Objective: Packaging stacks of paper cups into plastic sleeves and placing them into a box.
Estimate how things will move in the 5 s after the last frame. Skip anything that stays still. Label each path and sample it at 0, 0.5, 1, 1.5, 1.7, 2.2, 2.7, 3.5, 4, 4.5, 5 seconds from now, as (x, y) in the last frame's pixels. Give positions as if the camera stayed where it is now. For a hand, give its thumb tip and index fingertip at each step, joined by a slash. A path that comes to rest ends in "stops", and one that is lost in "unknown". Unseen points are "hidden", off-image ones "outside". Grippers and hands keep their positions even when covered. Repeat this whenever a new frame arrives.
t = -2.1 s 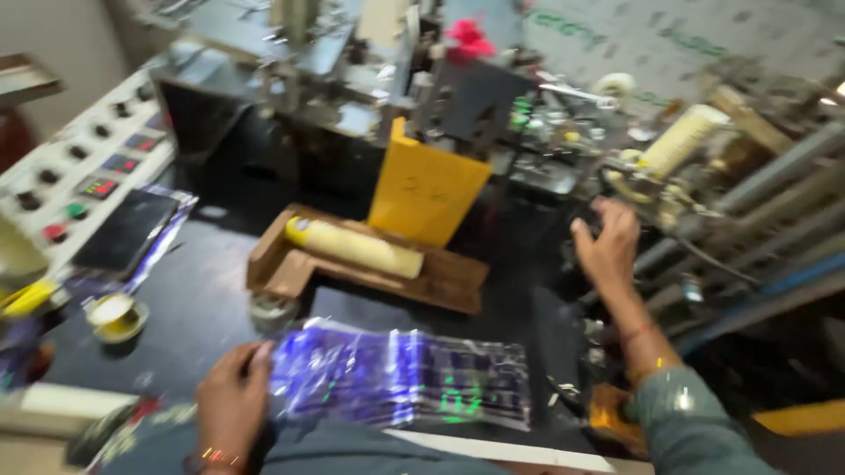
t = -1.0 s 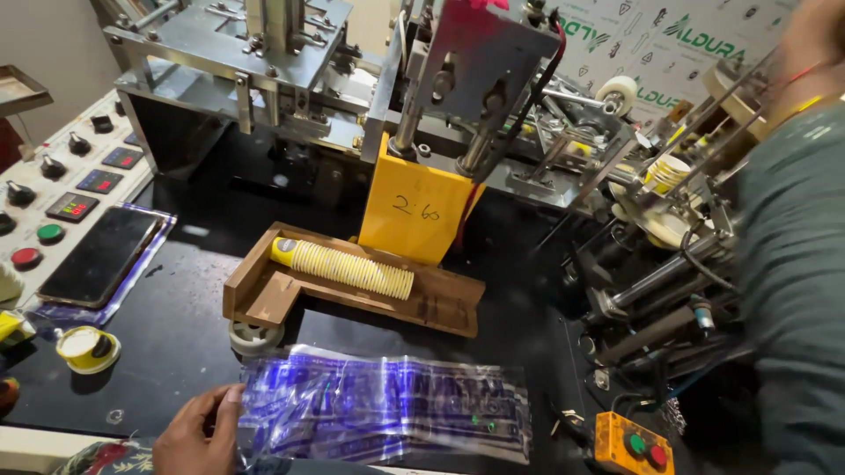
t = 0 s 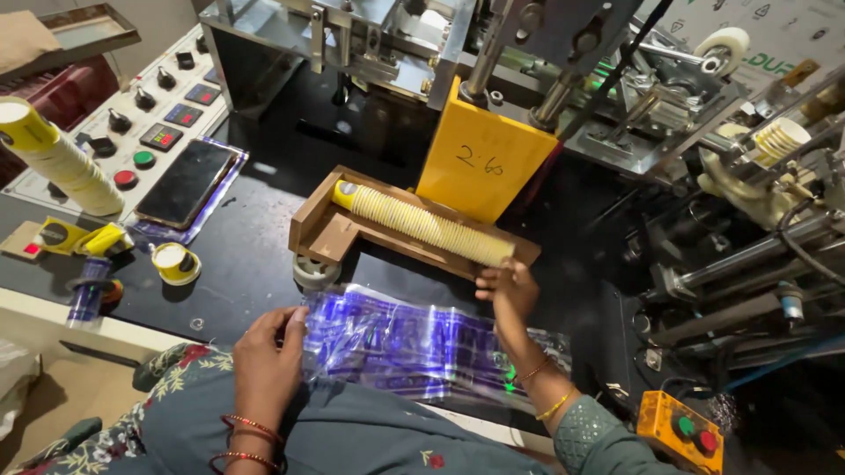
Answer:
long stack of yellow paper cups: (403, 218) (407, 215) (413, 217) (408, 223) (398, 241) (367, 271) (369, 355) (290, 419) (240, 423) (227, 396) (281, 410)
short stack of yellow paper cups: hidden hidden (505, 255) (500, 274) stops
clear purple-printed plastic sleeve: (416, 343) (417, 342) (419, 342) (418, 346) (397, 350) (341, 332) (283, 295) (275, 409) (243, 434) (237, 417) (274, 429)
left hand: (299, 311)/(299, 311) (298, 307)/(299, 305) (299, 306)/(300, 303) (294, 306)/(294, 305) (292, 309)/(291, 308) (295, 299)/(292, 298) (262, 221)/(261, 202) (352, 432)/(347, 419) (339, 461)/(245, 405) outside/(297, 446) (263, 466)/(293, 404)
right hand: (507, 260)/(502, 259) (507, 255)/(513, 245) (497, 265)/(504, 239) (463, 272)/(467, 244) (438, 254)/(415, 239) (341, 207)/(304, 221) (352, 333)/(315, 267) (398, 426)/(371, 393) (336, 364)/(333, 360) (248, 348)/(254, 335) (354, 457)/(314, 455)

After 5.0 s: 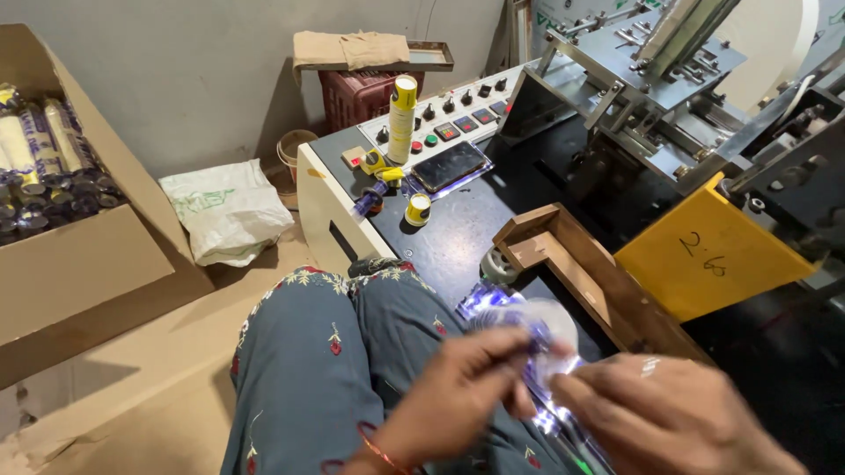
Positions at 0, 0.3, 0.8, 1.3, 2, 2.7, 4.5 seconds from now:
long stack of yellow paper cups: (541, 336) (552, 399) (516, 384) (508, 374) (513, 349) (525, 361) outside
clear purple-printed plastic sleeve: (536, 343) (547, 388) (517, 373) (507, 365) (511, 351) (523, 359) outside
left hand: (519, 359)/(550, 339) (533, 418)/(550, 382) (495, 379)/(511, 335) (480, 369)/(487, 392) (482, 353)/(504, 372) (485, 347)/(501, 351) (262, 298)/(257, 294)
right hand: (578, 399)/(560, 374) (558, 364)/(554, 345) (530, 360)/(530, 316) (514, 367)/(518, 360) (498, 390)/(523, 389) (542, 386)/(554, 411) (476, 371)/(493, 378)

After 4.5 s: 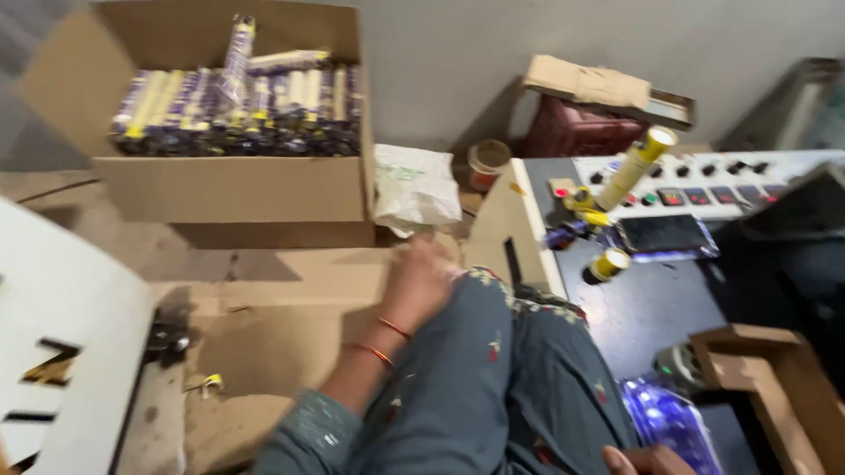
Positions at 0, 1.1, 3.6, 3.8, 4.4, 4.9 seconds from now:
short stack of yellow paper cups: hidden outside (775, 384) stops
left hand: (452, 270)/(449, 265) (649, 424)/(634, 404) unknown
right hand: (614, 450)/(631, 470) outside outside outside outside outside

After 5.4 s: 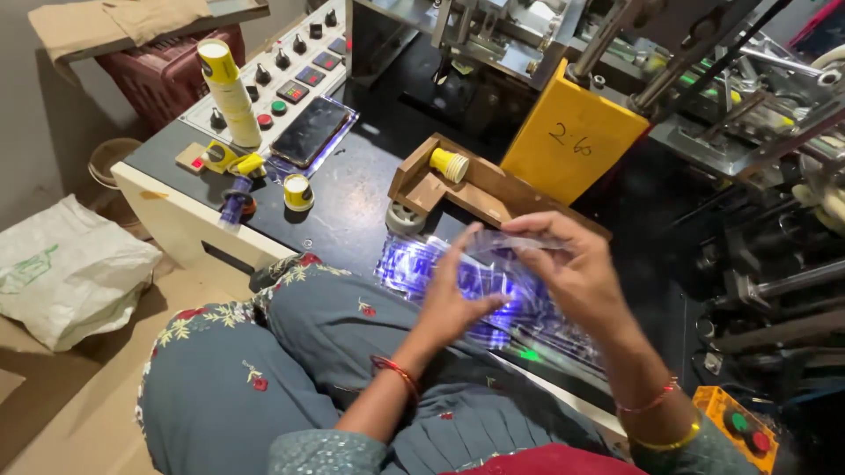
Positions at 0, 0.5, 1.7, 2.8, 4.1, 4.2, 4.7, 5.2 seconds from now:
clear purple-printed plastic sleeve: (522, 270) (589, 266) (542, 237) (464, 267) (456, 285) stops
left hand: (507, 298)/(477, 230) (508, 320)/(501, 284) (395, 247)/(395, 265) (432, 279)/(426, 283) (457, 291)/(443, 299) (462, 293)/(447, 304) (461, 288)/(439, 303) (461, 291)/(434, 299)
right hand: (526, 243)/(519, 223) (650, 238)/(645, 212) (695, 214)/(697, 203) (473, 264)/(471, 232) (461, 269)/(460, 256) (462, 269)/(460, 258) (467, 261)/(467, 247) (473, 271)/(477, 277)

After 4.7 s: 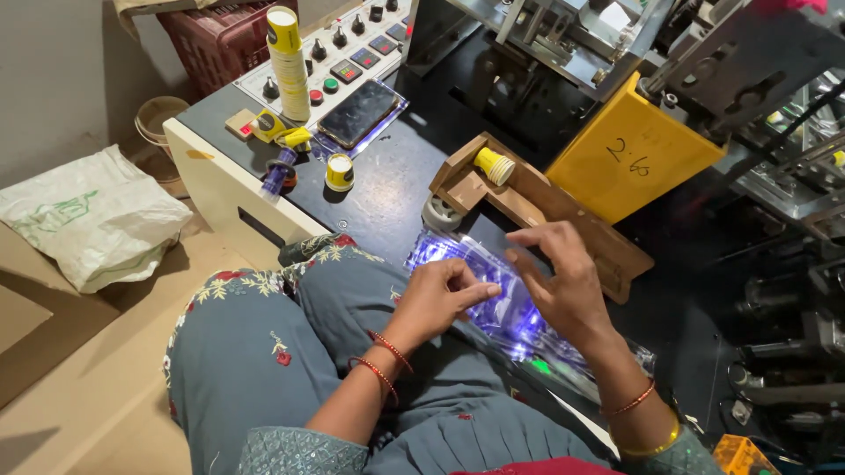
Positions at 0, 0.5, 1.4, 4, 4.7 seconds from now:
clear purple-printed plastic sleeve: (495, 284) (492, 284) (494, 281) hidden (367, 205)
left hand: (496, 287)/(471, 300) (495, 290)/(465, 295) (431, 239)/(428, 245) unknown
right hand: (509, 260)/(512, 246) (509, 273)/(511, 279) (466, 334)/(468, 335) outside outside

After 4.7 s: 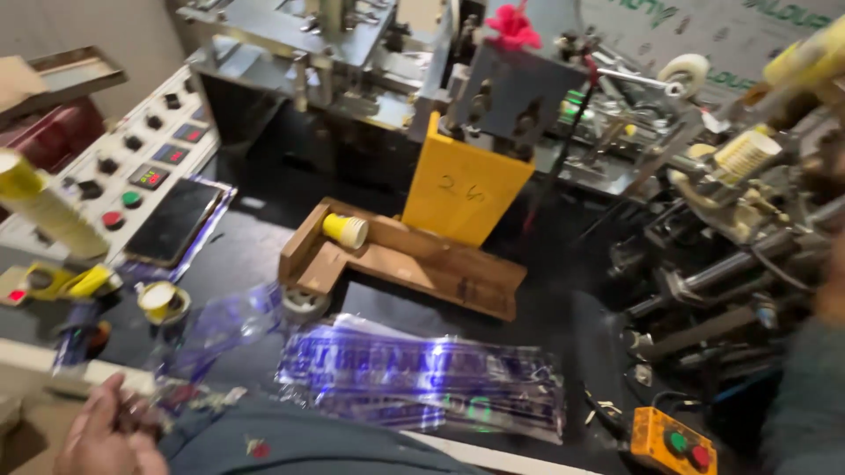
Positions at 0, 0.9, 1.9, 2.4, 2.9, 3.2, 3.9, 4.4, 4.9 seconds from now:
stack of yellow paper cups: (805, 55) (393, 250) stops
clear purple-printed plastic sleeve: (222, 330) (213, 345) (203, 370) (205, 387) (224, 382) (219, 372) (216, 369) (219, 370) (213, 367)
left hand: (99, 396)/(117, 384) (115, 376)/(135, 364) (191, 360)/(202, 358) (180, 370)/(199, 370) (216, 373)/(224, 376) (234, 376)/(235, 371) (283, 397)/(286, 385) (296, 432)/(283, 387) (279, 413)/(277, 400)
right hand: (772, 148)/(814, 134) (457, 293)/(459, 281) outside (268, 466)/(259, 450) (309, 388)/(301, 388) (298, 400)/(296, 385) (300, 400)/(303, 378) (308, 394)/(312, 373) (319, 387)/(320, 374)

